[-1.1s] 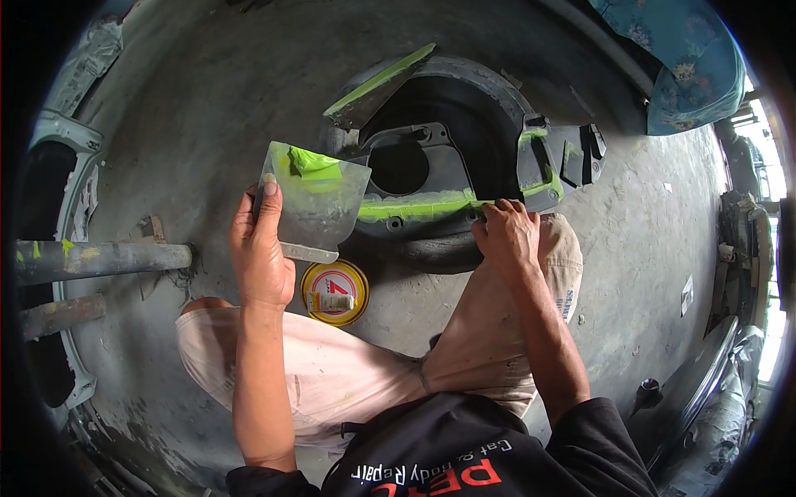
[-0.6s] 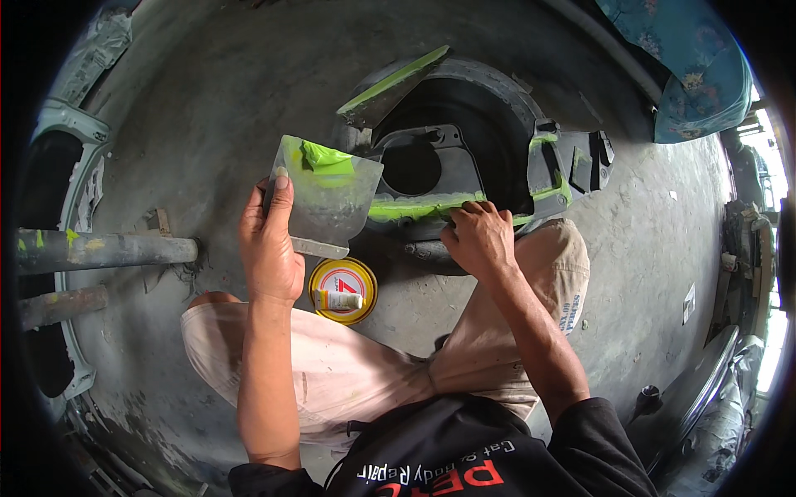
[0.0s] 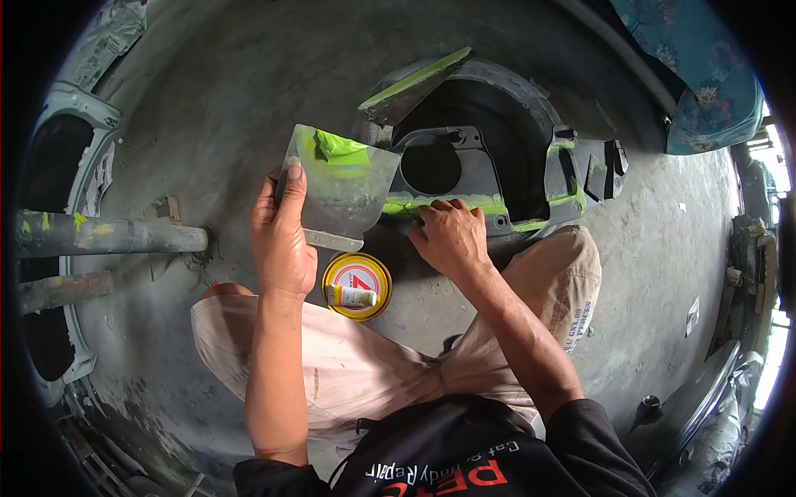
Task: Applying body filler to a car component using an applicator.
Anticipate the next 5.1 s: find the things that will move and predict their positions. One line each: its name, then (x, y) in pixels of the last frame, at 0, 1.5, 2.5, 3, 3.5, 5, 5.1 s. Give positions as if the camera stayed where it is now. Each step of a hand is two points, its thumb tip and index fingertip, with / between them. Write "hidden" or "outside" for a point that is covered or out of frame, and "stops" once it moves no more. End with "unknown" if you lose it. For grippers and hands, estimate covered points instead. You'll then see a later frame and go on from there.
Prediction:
wide metal putty blade with a lump of green filler: (341, 189) (410, 230) (401, 210) (304, 195) (368, 202) (319, 178) (325, 175)
metal scraper blade with green-smeared edge: hidden (473, 225) (509, 176) (408, 133) (398, 132) (322, 130) (330, 130)
small dark filler applicator: (417, 217) hidden hidden hidden hidden (367, 166) (366, 165)
left hand: (293, 165)/(303, 164) (374, 211)/(383, 206) (356, 211)/(357, 183) (254, 204)/(258, 171) (327, 205)/(326, 183) (291, 181)/(309, 173) (299, 179)/(318, 172)
right hand: (417, 230)/(428, 221) (460, 182)/(454, 190) (529, 213)/(533, 185) (445, 155)/(431, 128) (431, 200)/(438, 150) (377, 180)/(369, 163) (375, 178)/(366, 159)

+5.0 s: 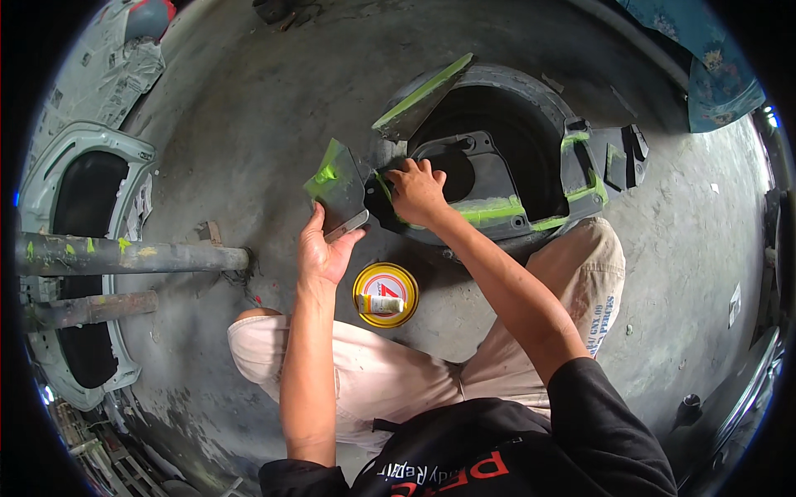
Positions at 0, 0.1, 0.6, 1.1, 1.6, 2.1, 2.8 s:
wide metal putty blade with a lump of green filler: (341, 196) (346, 194) (350, 193) (352, 190) (348, 194) (355, 194) (357, 193)
metal scraper blade with green-smeared edge: (338, 153) (345, 152) (354, 151) (357, 148) (350, 152) (373, 148) (369, 147)
small dark filler applicator: (387, 181) (386, 181) (391, 185) (402, 186) (411, 195) (401, 186) (381, 170)
left hand: (315, 201)/(331, 193) (322, 200)/(340, 192) (326, 196)/(344, 186) (327, 194)/(345, 186) (321, 196)/(338, 187) (332, 197)/(346, 187) (331, 195)/(345, 190)
right hand: (398, 194)/(389, 178) (396, 192)/(386, 175) (401, 194)/(386, 185) (422, 216)/(399, 206) (427, 204)/(410, 197) (386, 204)/(376, 160) (399, 199)/(387, 177)

